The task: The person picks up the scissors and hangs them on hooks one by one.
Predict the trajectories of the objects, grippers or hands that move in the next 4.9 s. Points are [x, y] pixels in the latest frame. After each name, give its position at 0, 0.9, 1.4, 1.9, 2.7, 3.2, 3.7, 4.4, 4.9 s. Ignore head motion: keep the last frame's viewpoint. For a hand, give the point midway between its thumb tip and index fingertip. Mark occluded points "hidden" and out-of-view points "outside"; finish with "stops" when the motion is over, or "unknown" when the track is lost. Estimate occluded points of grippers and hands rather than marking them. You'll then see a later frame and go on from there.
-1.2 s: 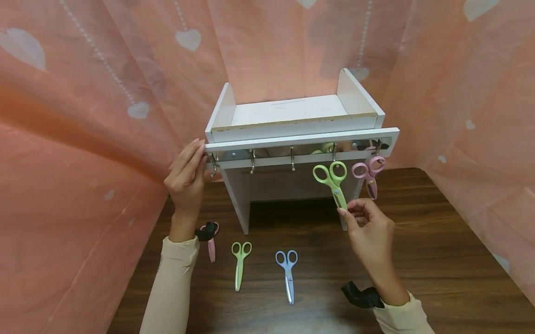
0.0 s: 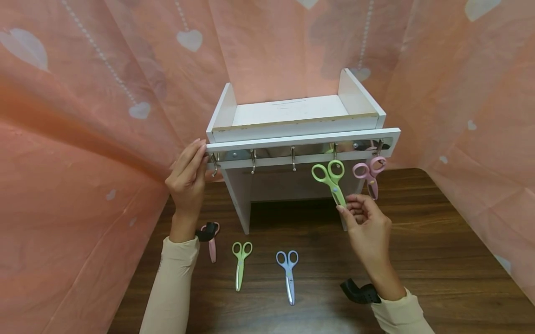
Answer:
right hand: [347, 203] [345, 205] [346, 204] [346, 205] [345, 208] [340, 218] [334, 229] [327, 241] [316, 251]

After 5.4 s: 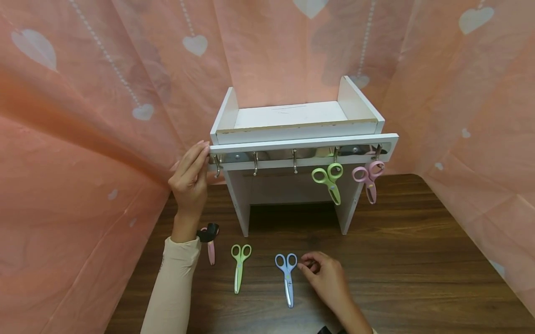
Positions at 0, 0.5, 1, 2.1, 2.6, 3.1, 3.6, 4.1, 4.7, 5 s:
right hand: [306, 264] [301, 272] [298, 278] [296, 290] [298, 289] [302, 288] [302, 286] [302, 283] stops

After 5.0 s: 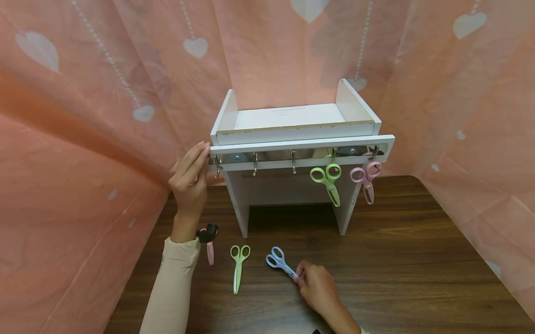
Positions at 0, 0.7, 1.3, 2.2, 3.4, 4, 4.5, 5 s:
blue scissors: [285, 267] [286, 257] [287, 252] [289, 241] [294, 222] [300, 210] [299, 204] [298, 197]
right hand: [301, 278] [302, 271] [303, 267] [306, 256] [312, 238] [317, 226] [316, 221] [315, 213]

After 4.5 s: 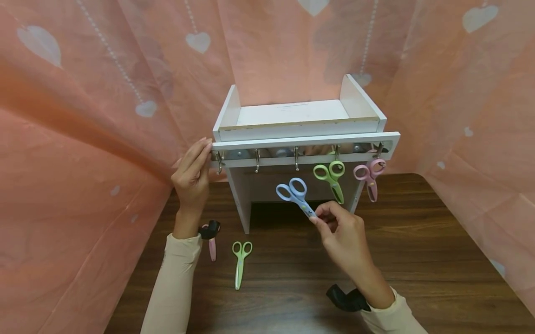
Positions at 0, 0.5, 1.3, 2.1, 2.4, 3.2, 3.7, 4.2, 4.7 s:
blue scissors: [301, 201] [301, 194] [301, 190] [300, 188] [299, 188] [299, 186] stops
right hand: [318, 218] [318, 211] [317, 207] [315, 204] [314, 203] [310, 204] stops

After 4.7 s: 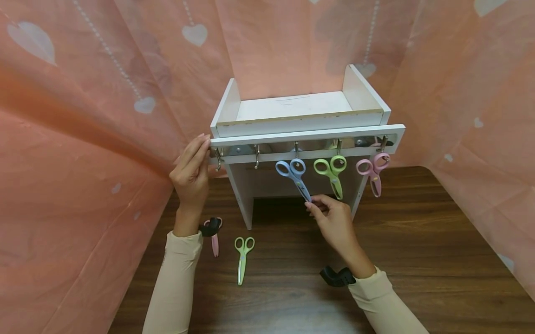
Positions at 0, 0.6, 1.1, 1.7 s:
right hand: [311, 203] [311, 205] [318, 205] [332, 194]

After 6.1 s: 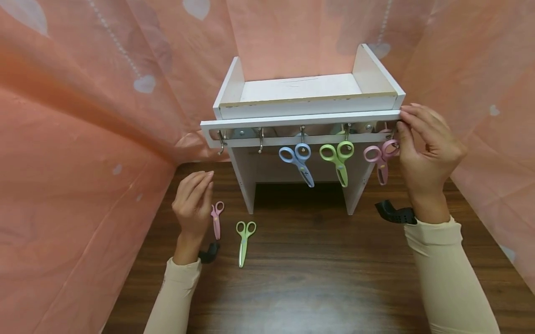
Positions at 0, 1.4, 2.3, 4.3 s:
left hand: [216, 178] [229, 213] [237, 228] [249, 252]

